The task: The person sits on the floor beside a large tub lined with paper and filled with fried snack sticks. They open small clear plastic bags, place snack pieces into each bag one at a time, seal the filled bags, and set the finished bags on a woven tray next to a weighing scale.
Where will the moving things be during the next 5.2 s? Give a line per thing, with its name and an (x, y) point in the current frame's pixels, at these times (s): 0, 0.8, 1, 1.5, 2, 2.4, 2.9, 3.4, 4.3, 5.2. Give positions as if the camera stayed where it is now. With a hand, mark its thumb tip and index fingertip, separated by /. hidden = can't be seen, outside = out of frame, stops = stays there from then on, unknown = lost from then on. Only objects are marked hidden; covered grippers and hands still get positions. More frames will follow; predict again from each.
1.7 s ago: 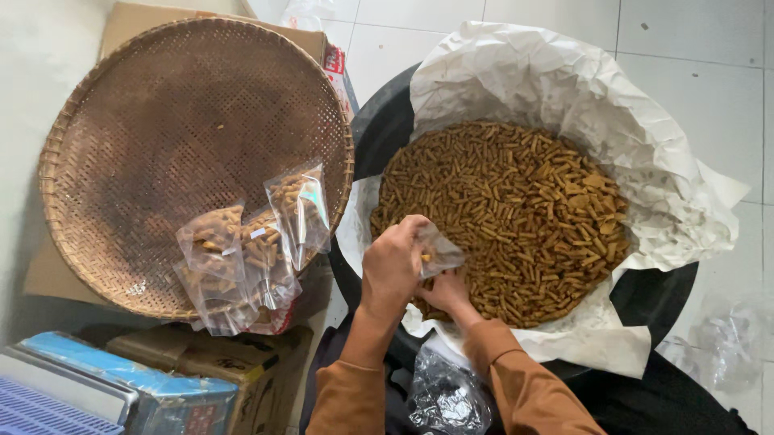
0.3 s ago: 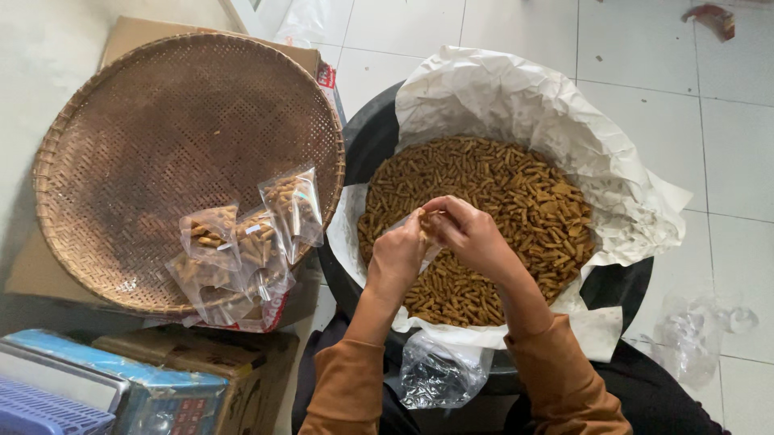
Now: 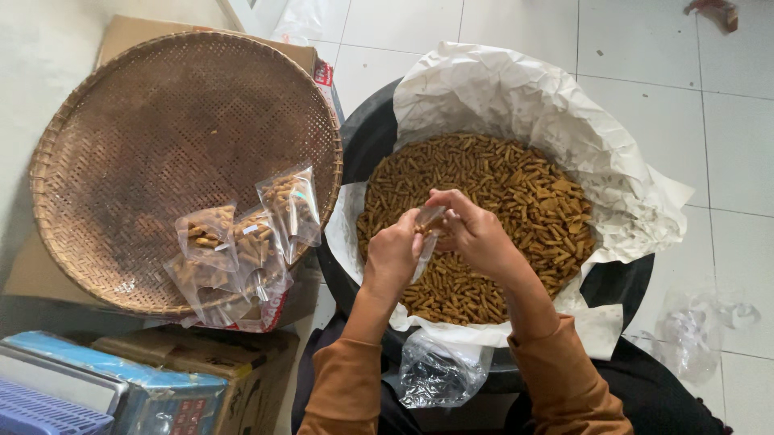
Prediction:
small clear bag of snack sticks: (427, 234) (402, 220) (382, 207) (199, 178) (237, 209) stops
pack of empty plastic bags: (441, 370) (441, 370) (441, 370) (441, 370) (441, 370) (430, 390) (436, 374) (441, 342) (442, 337) (444, 361)
left hand: (423, 234)/(418, 212) (395, 209)/(389, 184) (363, 187)/(355, 158) (229, 185)/(232, 178) (402, 285)/(395, 283) (439, 371)/(434, 358) (426, 346)/(421, 345) (434, 354)/(429, 353) (448, 333)/(445, 334) (477, 270)/(452, 267)
right hand: (446, 214)/(432, 204) (473, 341)/(475, 338) (468, 339)/(472, 332) (461, 337)/(465, 333) (458, 332)/(461, 324) (469, 332)/(469, 322) (476, 330)/(476, 321) (478, 329)/(478, 322) (482, 325)/(481, 319) (493, 273)/(491, 262)

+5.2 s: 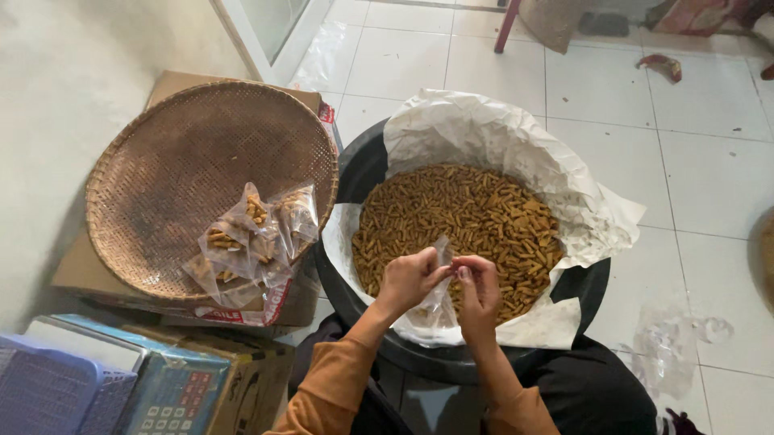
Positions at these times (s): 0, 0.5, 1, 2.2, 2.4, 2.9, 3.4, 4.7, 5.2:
small clear plastic bag: (437, 285) (437, 247) (436, 241) (395, 225) (405, 226) (417, 228) (418, 229) (434, 255) (425, 248)
left hand: (451, 270)/(431, 269) (459, 262)/(437, 256) (434, 247)/(434, 246) (386, 231)/(385, 214) (396, 232)/(395, 217) (406, 233)/(411, 216) (411, 234)/(413, 222) (423, 238)/(417, 244) (410, 236)/(407, 230)
right hand: (465, 273)/(463, 263) (465, 247)/(461, 239) (445, 279)/(434, 274) (414, 304)/(405, 290) (449, 279)/(447, 260) (406, 306)/(412, 279) (419, 320)/(415, 299) (484, 229)/(476, 222) (410, 311)/(442, 289)

